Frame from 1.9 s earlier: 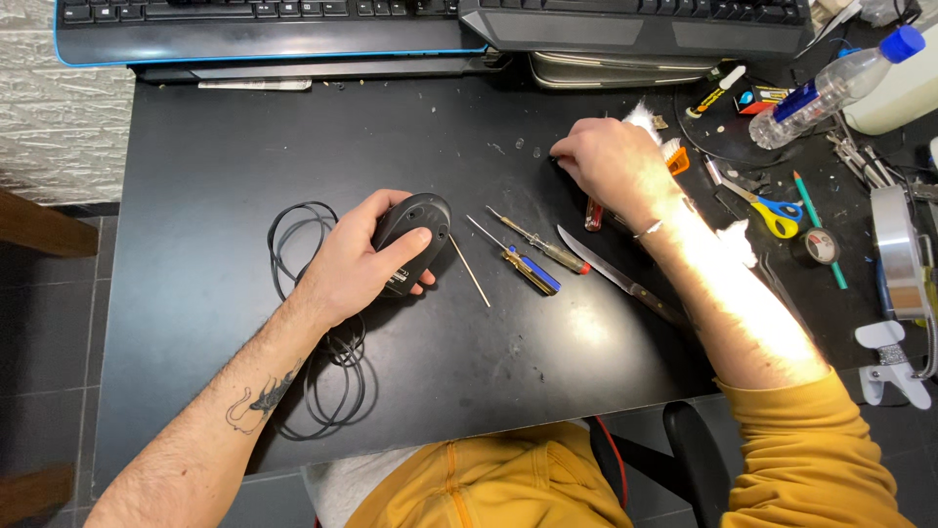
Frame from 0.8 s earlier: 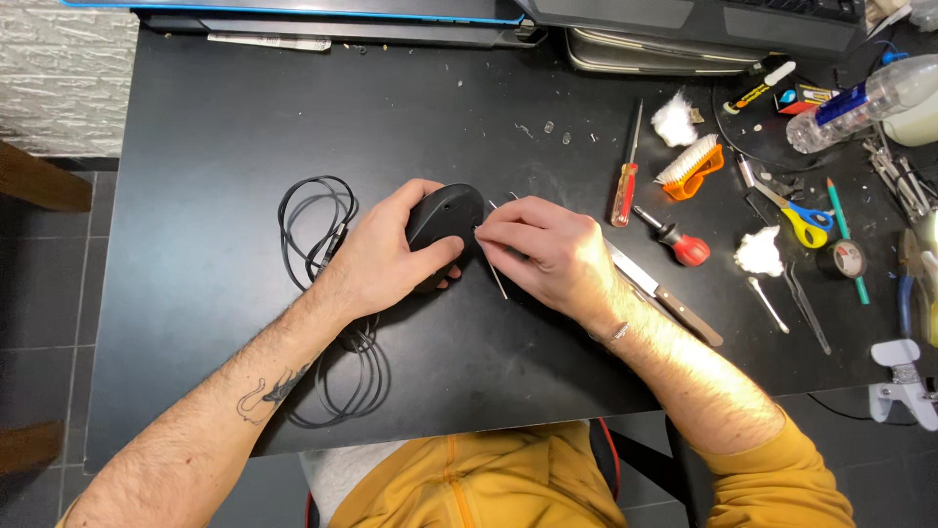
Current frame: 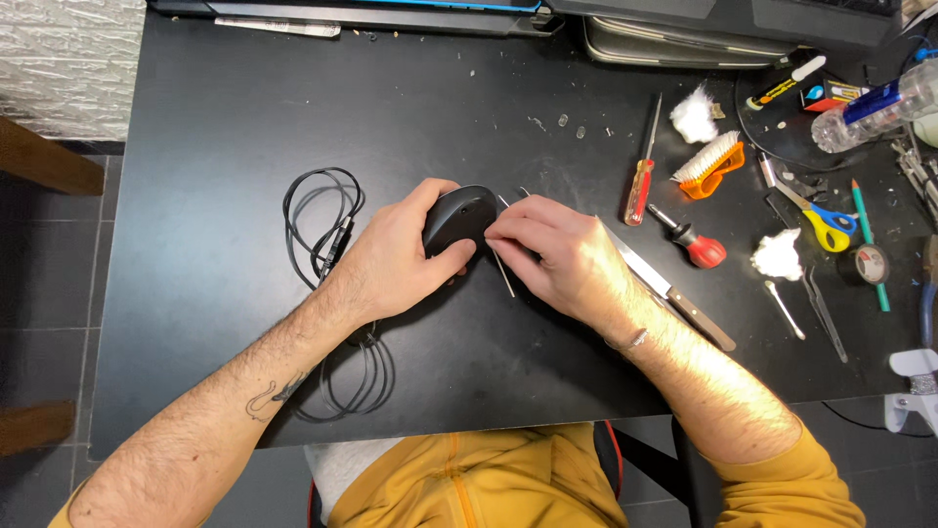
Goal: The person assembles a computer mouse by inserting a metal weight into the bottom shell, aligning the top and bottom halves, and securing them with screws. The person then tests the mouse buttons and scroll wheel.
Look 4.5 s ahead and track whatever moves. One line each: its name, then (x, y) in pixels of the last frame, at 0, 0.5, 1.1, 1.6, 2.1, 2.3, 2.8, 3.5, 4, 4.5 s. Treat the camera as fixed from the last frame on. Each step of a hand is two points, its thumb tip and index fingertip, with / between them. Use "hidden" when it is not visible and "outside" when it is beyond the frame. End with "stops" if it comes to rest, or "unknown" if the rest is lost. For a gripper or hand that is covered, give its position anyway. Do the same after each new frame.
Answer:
left hand: (465, 245)/(464, 208) (472, 251)/(477, 218) (479, 253)/(488, 220) (479, 258)/(487, 224) (474, 255)/(481, 221) (475, 256)/(477, 223) (483, 260)/(477, 221) (481, 256)/(482, 208) (478, 250)/(477, 202) (480, 260)/(483, 214)
right hand: (501, 236)/(493, 240) (497, 233)/(497, 239) (500, 235)/(503, 236) (498, 236)/(502, 239) (507, 238)/(507, 247) (502, 246)/(503, 253) (504, 240)/(507, 247) (501, 238)/(504, 245) (501, 242)/(501, 243) (500, 258)/(503, 259)

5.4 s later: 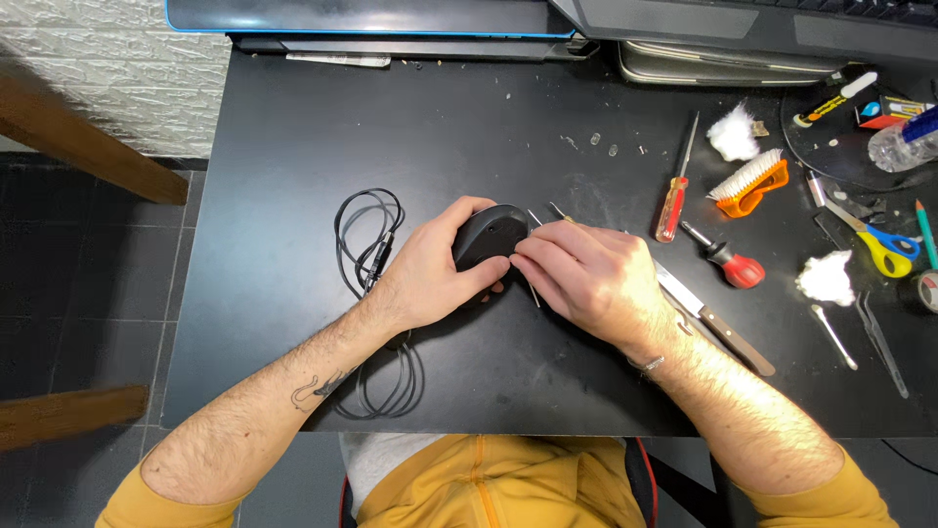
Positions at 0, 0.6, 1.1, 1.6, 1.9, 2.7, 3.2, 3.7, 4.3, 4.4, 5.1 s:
black wired computer mouse: (488, 245) (465, 232) (463, 230) (447, 219) (447, 216) (448, 215) (449, 215) (458, 223) stops
blue and amber handled screwdriver: hidden (584, 267) (564, 248) (539, 234) (516, 255) (520, 259) (523, 258) (535, 264) (535, 264) (537, 263) (533, 254)
tiny metal screw: hidden (490, 230) (489, 223) (471, 214) (470, 215) (473, 216) (475, 218) (478, 223) (478, 225) (479, 227) hidden
left hand: (503, 261)/(504, 221) (486, 243)/(479, 213) (486, 248)/(473, 207) (482, 240)/(454, 203) (474, 227)/(445, 196) (479, 225)/(448, 194) (479, 227)/(450, 196) (480, 232)/(475, 198) (479, 232)/(474, 199) (476, 235)/(475, 200) (474, 241)/(469, 195)
right hand: (521, 254)/(526, 255) (607, 238)/(602, 233) (567, 269)/(580, 253) (539, 241)/(533, 218) (522, 267)/(515, 257) (522, 273)/(522, 255) (523, 272)/(523, 251) (532, 268)/(542, 258) (529, 270)/(544, 257) (529, 267)/(542, 251) (538, 259)/(555, 266)

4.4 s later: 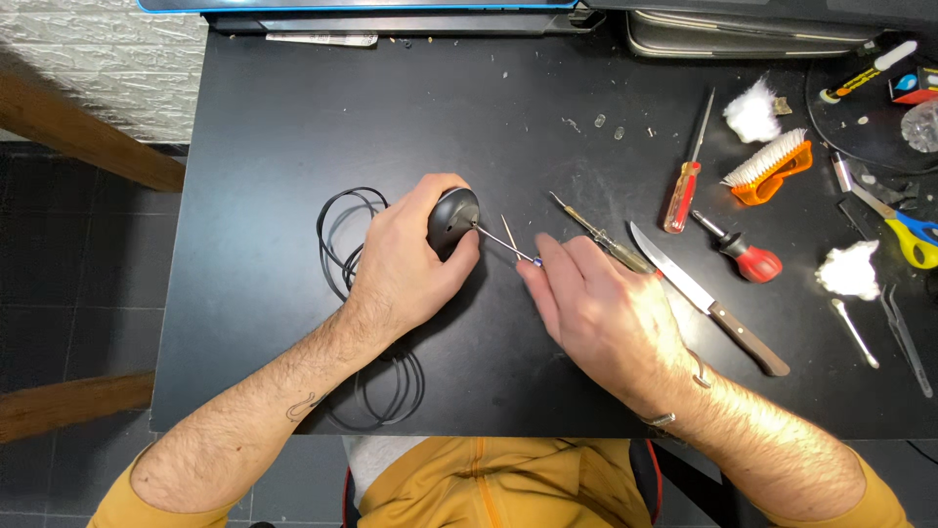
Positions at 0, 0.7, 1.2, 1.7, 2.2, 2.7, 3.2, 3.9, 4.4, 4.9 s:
blue and amber handled screwdriver: (535, 263) (532, 252) (549, 254) (553, 252) (552, 245) (548, 257) (547, 257) (537, 254) (553, 250) (555, 273)
left hand: (471, 231)/(469, 194) (469, 238)/(462, 188) (474, 232)/(483, 174) (481, 230)/(489, 158) (475, 239)/(491, 177) (466, 233)/(491, 167) (468, 247)/(492, 174) (460, 260)/(494, 192) (461, 253)/(488, 183) (460, 260)/(490, 192)
right hand: (527, 267)/(541, 248) (537, 258)/(557, 263) (532, 268)/(565, 249) (541, 259)/(557, 250) (536, 254)/(571, 259) (530, 267)/(550, 242) (534, 268)/(549, 245) (545, 262)/(512, 243) (560, 256)/(519, 238) (543, 254)/(505, 231)

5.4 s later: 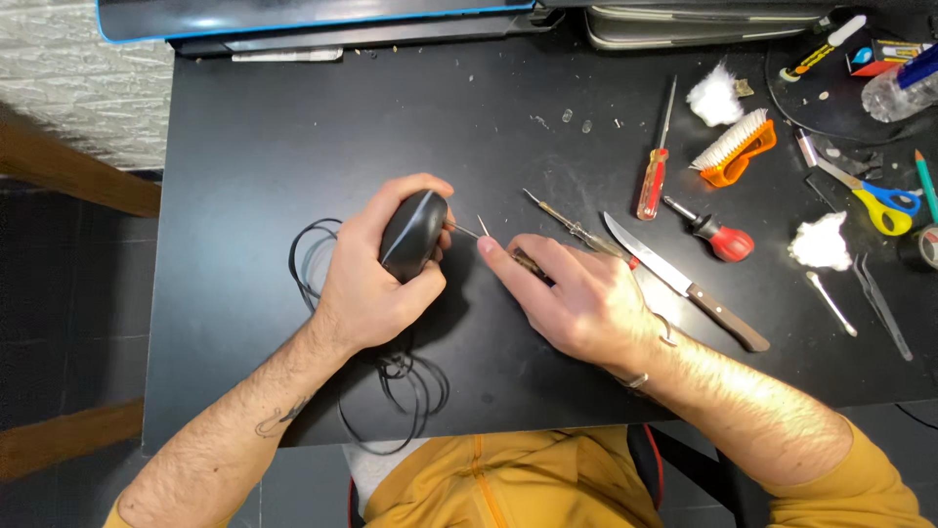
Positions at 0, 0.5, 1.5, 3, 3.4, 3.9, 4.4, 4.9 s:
black wired computer mouse: (413, 235) (419, 232) (424, 239) (407, 223) (406, 221) (404, 220) (412, 231) (425, 251)
blue and amber handled screwdriver: (516, 257) (493, 249) (528, 264) (626, 97) (625, 101) (628, 96) (585, 174) (533, 240)
left hand: (429, 264)/(450, 191) (432, 261)/(455, 189) (432, 264)/(457, 195) (429, 244)/(436, 178) (427, 246)/(433, 177) (425, 247)/(434, 179) (432, 254)/(445, 191) (448, 256)/(470, 208)
right hand: (524, 266)/(483, 247) (504, 260)/(474, 239) (501, 266)/(479, 237) (626, 110)/(628, 115) (632, 116)/(628, 118) (629, 118)/(633, 120) (556, 209)/(550, 197) (500, 263)/(502, 255)

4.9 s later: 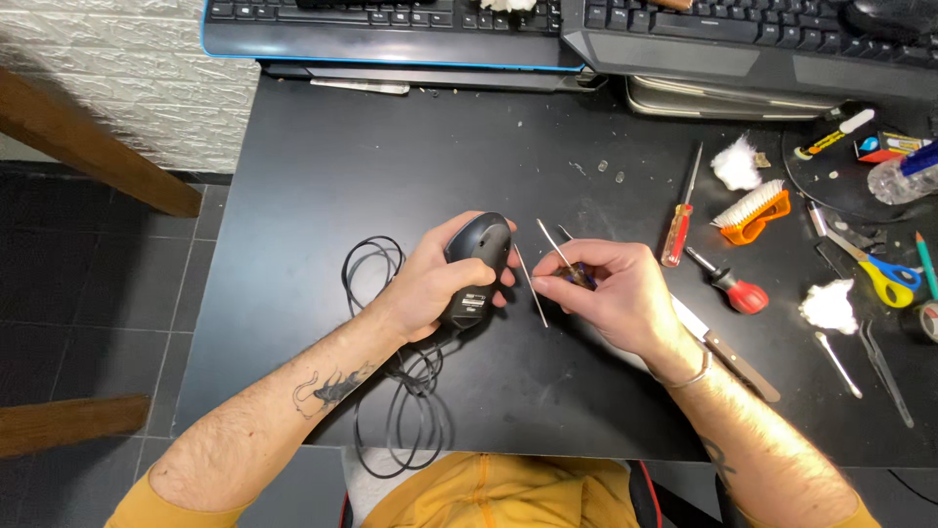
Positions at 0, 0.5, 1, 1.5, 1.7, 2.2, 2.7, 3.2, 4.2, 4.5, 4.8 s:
black wired computer mouse: (475, 267) (492, 291) (499, 303) (498, 302) (498, 303) (496, 303) (495, 303) (495, 302) (496, 305) (496, 310) (496, 316)
blue and amber handled screwdriver: (572, 268) (564, 281) (560, 289) (549, 285) (546, 285) (541, 288) (543, 291) (551, 295) (543, 289) (561, 285) (567, 284)
left hand: (496, 273)/(518, 234) (514, 297)/(541, 258) (514, 318)/(544, 270) (515, 317)/(538, 265) (515, 316)/(537, 264) (514, 314)/(537, 272) (515, 312)/(539, 269) (518, 309)/(541, 266) (517, 314)/(539, 272) (517, 321)/(546, 276) (521, 326)/(552, 293)
right hand: (539, 286)/(542, 279) (533, 282)/(533, 281) (528, 282)/(526, 283) (531, 281)/(530, 281) (528, 282)/(529, 282) (525, 281)/(527, 282) (530, 283)/(531, 286) (532, 281)/(528, 289) (528, 281)/(526, 287) (526, 285)/(530, 284) (523, 298)/(527, 291)

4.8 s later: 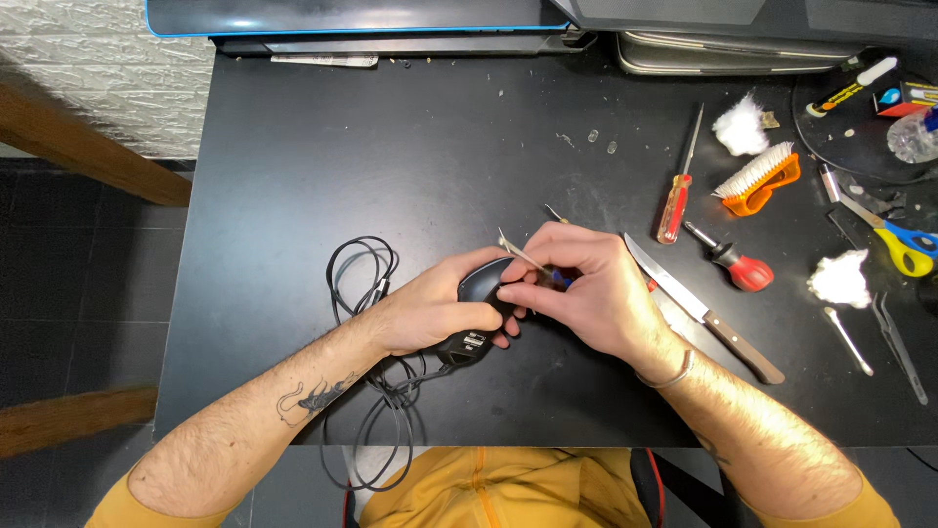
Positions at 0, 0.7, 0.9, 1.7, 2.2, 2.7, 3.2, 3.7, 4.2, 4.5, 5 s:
black wired computer mouse: (478, 309) (472, 300) (469, 288) (452, 258) (453, 258) (455, 255) (455, 247) stops
blue and amber handled screwdriver: (551, 273) (547, 280) (551, 259) (519, 265) (520, 265) (523, 267) (539, 279) (542, 270) (540, 278) (542, 269) (540, 277)
tiny metal screw: hidden hidden (482, 262) (454, 236) (456, 237) (460, 239) hidden hidden hidden hidden hidden
left hand: (504, 320)/(537, 282) (501, 298)/(529, 275) (500, 281)/(526, 254) (488, 243)/(495, 216) (490, 246)/(496, 220) (489, 255)/(494, 220) (485, 256)/(486, 222) (479, 255)/(481, 221) (477, 255)/(474, 213) (474, 258)/(475, 217) (468, 262)/(476, 219)
right hand: (505, 290)/(507, 282) (504, 280)/(497, 268) (514, 272)/(519, 239) (526, 271)/(513, 272) (527, 271)/(515, 274) (531, 273)/(518, 274) (533, 288)/(527, 268) (530, 272)/(538, 259) (526, 288)/(543, 267) (525, 274)/(539, 258) (521, 284)/(541, 256)

